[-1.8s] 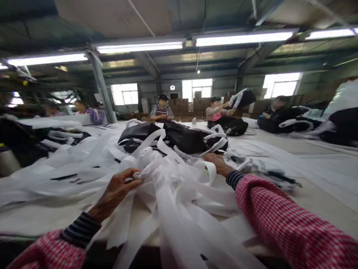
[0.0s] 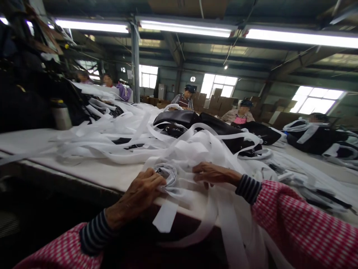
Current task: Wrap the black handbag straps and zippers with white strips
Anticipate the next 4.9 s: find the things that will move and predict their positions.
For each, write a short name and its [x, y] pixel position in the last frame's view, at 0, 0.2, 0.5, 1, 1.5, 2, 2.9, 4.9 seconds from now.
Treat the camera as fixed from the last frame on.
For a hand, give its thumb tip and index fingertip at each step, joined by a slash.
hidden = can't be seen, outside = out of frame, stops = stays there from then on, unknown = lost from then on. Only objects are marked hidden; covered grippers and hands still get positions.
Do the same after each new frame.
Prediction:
coiled strap wrapped in white: [166, 176] [164, 178] [163, 179] [159, 177] [158, 178] [158, 179] [163, 184] [161, 185]
left hand: [159, 188]/[163, 187] [158, 191]/[162, 178] [155, 187]/[156, 181] [147, 192]/[157, 192] [154, 179]/[152, 178] [154, 179]/[157, 175] [155, 176]/[163, 176] [157, 180]/[162, 180]
right hand: [198, 179]/[201, 179] [206, 174]/[207, 175] [182, 185]/[176, 183] [165, 161]/[170, 165] [159, 178]/[160, 176] [160, 178]/[158, 178] [166, 167]/[170, 172] [159, 175]/[160, 173]

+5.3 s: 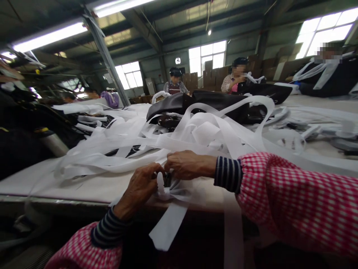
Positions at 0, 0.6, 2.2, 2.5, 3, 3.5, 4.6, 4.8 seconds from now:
coiled strap wrapped in white: [168, 183] [169, 179] [167, 177] [173, 181] [170, 180] [167, 189] [170, 193] [170, 191]
right hand: [177, 172]/[173, 175] [166, 171]/[168, 175] [171, 178]/[174, 181] [175, 173]/[170, 180] [187, 186]/[172, 186] [168, 186]/[174, 187] [174, 183]/[178, 186] [177, 182]/[181, 183]

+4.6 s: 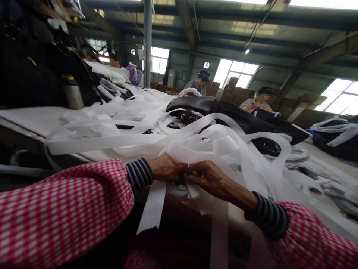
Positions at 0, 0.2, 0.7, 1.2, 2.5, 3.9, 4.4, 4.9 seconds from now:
left hand: [183, 177]/[191, 174] [182, 177]/[191, 175] [175, 178]/[179, 177] [177, 176]/[179, 176] [179, 168]/[182, 170] unknown
right hand: [187, 179]/[189, 183] [189, 178]/[194, 181] [190, 180]/[194, 181] [189, 180]/[193, 178] [180, 177]/[186, 182] [185, 180]/[175, 180] [185, 182]/[183, 185] [182, 176]/[183, 178]

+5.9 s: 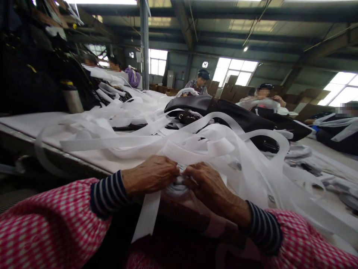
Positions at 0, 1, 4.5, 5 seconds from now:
tangle of white strips: [220, 148] [220, 148] [220, 148] [213, 150]
left hand: [175, 177]/[175, 182] [179, 178]/[182, 178] [169, 144]/[167, 133] [178, 118]/[174, 122]
right hand: [184, 180]/[183, 179] [189, 184]/[184, 182] [326, 164]/[320, 161] [270, 154]/[264, 150]

